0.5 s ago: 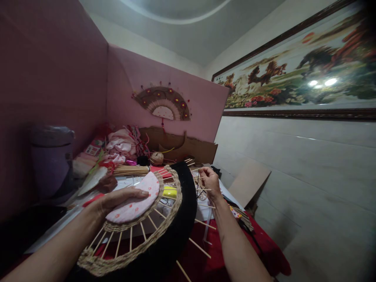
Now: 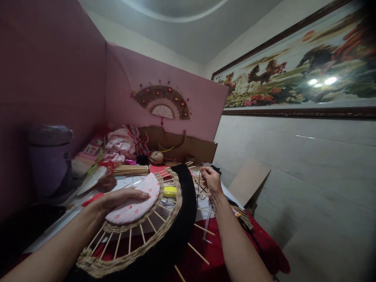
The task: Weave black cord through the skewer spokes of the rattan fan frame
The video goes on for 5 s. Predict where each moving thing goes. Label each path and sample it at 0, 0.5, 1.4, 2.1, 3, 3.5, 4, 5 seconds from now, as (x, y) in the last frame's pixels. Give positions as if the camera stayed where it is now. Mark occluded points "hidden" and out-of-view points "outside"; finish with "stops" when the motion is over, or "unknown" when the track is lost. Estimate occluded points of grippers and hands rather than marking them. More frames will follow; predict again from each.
semicircular woven rattan fan frame: (146, 225) (146, 228) hidden (145, 223) (145, 226) (146, 230) (149, 232) (150, 232)

